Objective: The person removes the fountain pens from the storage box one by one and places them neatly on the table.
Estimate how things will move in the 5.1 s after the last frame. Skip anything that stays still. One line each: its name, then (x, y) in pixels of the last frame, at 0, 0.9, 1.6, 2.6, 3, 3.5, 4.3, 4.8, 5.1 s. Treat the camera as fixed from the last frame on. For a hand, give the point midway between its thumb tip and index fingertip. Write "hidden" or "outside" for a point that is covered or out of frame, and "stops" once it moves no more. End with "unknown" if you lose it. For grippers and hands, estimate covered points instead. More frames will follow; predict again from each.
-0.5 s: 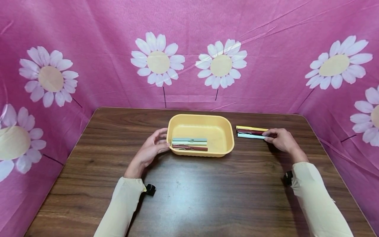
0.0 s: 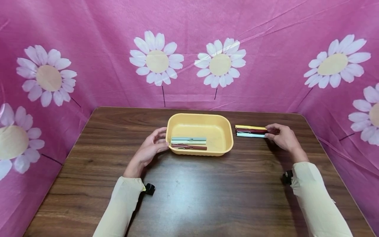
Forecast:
pale teal fountain pen: (188, 138) (188, 138) (188, 138) (188, 138) (188, 138) (189, 139) (190, 136) (192, 131) (197, 128)
right hand: (271, 132) (254, 124) (227, 121) (203, 133) (199, 135) (197, 141) (198, 139) (202, 133) (209, 131)

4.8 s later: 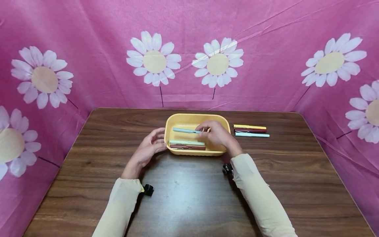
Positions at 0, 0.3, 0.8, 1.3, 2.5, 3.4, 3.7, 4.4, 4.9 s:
pale teal fountain pen: (191, 132) (196, 129) (205, 129) (217, 130) (235, 135) (250, 136) (253, 138) (255, 141) (254, 137)
right hand: (201, 133) (207, 131) (218, 130) (231, 132) (247, 137) (262, 138) (265, 141) stops

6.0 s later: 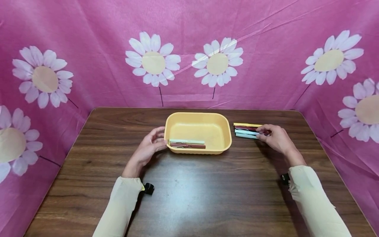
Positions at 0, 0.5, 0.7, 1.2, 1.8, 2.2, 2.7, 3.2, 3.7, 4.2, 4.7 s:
pale green fountain pen: (187, 141) (187, 141) (187, 141) (187, 141) (187, 141) (187, 141) (187, 141) (187, 142) (188, 143) (188, 138) (191, 132)
right hand: (262, 134) (254, 127) (248, 124) (231, 122) (212, 127) (202, 132) (197, 138) (197, 144) (198, 144) (198, 139) (203, 135)

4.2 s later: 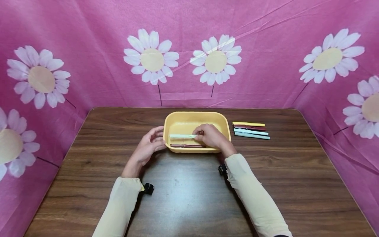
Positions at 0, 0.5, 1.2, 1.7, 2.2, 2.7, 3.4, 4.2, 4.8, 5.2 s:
pale green fountain pen: (187, 136) (190, 131) (201, 128) (213, 126) (224, 128) (231, 130) (236, 130) (247, 133) (251, 137) (252, 139)
right hand: (197, 138) (202, 133) (214, 130) (227, 128) (237, 130) (244, 131) (250, 132) (260, 136) (265, 138) (266, 139)

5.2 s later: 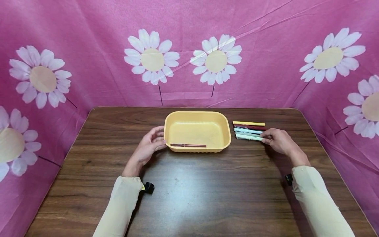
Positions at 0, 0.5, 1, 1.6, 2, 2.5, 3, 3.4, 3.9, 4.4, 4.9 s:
reddish brown fountain pen: (188, 145) (188, 145) (188, 145) (188, 145) (188, 145) (188, 145) (188, 145) (188, 145) (188, 143) (188, 142) (190, 136)
right hand: (267, 139) (265, 139) (266, 138) (264, 133) (256, 127) (233, 123) (208, 126) (194, 137) (192, 147) (191, 146) (193, 139)

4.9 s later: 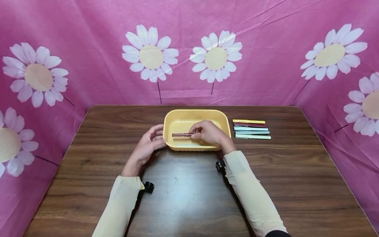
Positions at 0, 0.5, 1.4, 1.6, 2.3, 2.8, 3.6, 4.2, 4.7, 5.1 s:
reddish brown fountain pen: (189, 135) (198, 132) (221, 130) (225, 129) (233, 131) (239, 132) (251, 135) (251, 140) stops
right hand: (193, 137) (205, 133) (229, 131) (233, 131) (240, 133) (247, 134) (258, 138) (259, 142) stops

